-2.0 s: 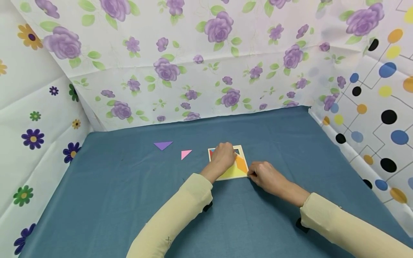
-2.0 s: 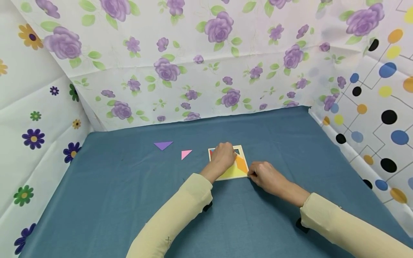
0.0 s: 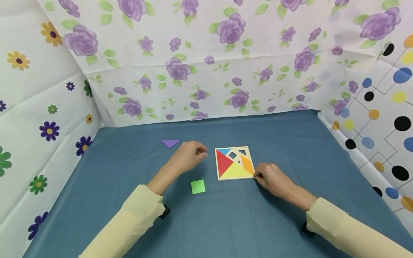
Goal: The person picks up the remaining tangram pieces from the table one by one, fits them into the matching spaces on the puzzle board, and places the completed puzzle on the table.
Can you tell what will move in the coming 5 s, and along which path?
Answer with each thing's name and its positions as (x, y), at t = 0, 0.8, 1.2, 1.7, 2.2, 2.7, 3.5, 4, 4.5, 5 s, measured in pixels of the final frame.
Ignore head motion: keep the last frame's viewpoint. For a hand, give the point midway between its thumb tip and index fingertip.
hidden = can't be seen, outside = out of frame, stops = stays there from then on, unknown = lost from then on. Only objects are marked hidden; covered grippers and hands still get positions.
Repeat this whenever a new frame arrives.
green square tangram piece: (198, 186) (198, 186) (198, 186) (198, 186) (198, 186) (199, 186) (200, 185) (199, 184) (197, 177) (203, 159)
left hand: (205, 153) (188, 156) (182, 157) (184, 169) (195, 180) (200, 184) (200, 184) (200, 182) (198, 173) (202, 154)

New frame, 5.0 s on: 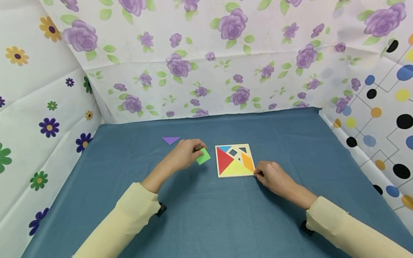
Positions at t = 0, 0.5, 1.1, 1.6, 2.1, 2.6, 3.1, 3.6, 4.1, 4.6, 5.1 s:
green square tangram piece: (203, 156) (213, 145) (222, 141) (227, 140) (229, 141) (232, 145) (233, 148) (234, 149) stops
left hand: (203, 151) (211, 139) (220, 135) (224, 136) (226, 136) (229, 139) (231, 142) (232, 142) stops

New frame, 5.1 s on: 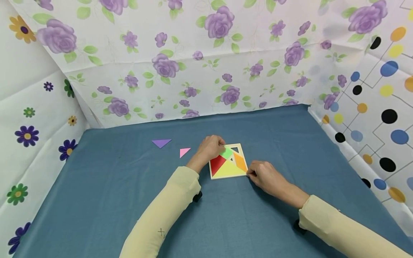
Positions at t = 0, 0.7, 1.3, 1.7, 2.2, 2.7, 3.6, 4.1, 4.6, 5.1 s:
left hand: (222, 146) (221, 148) (216, 150) (215, 149) (207, 143) (191, 143) (183, 147) (184, 149) stops

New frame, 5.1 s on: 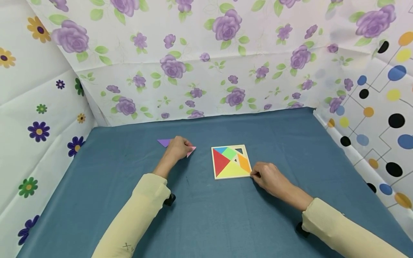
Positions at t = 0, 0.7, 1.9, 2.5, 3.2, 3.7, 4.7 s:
small pink triangle tangram piece: (191, 150) (201, 150) (220, 148) (231, 155) (235, 156) (236, 158) (237, 160)
left hand: (191, 148) (200, 146) (216, 145) (227, 150) (230, 151) stops

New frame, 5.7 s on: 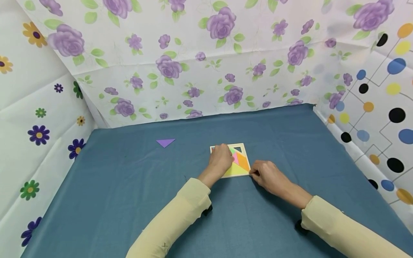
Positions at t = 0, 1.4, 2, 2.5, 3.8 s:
left hand: (228, 159) (196, 149) (169, 142) (162, 142) (166, 142)

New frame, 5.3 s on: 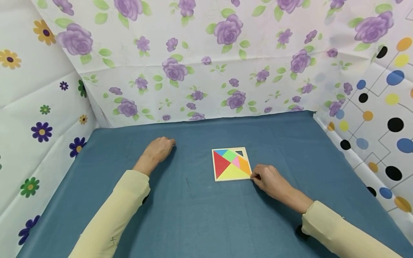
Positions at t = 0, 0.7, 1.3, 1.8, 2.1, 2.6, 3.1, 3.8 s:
purple triangle tangram piece: hidden hidden (171, 151) (177, 145) (181, 143) (196, 138) (208, 140) (222, 141)
left hand: (172, 144) (170, 144) (167, 146) (173, 144) (177, 141) (193, 135) (204, 135) (220, 138)

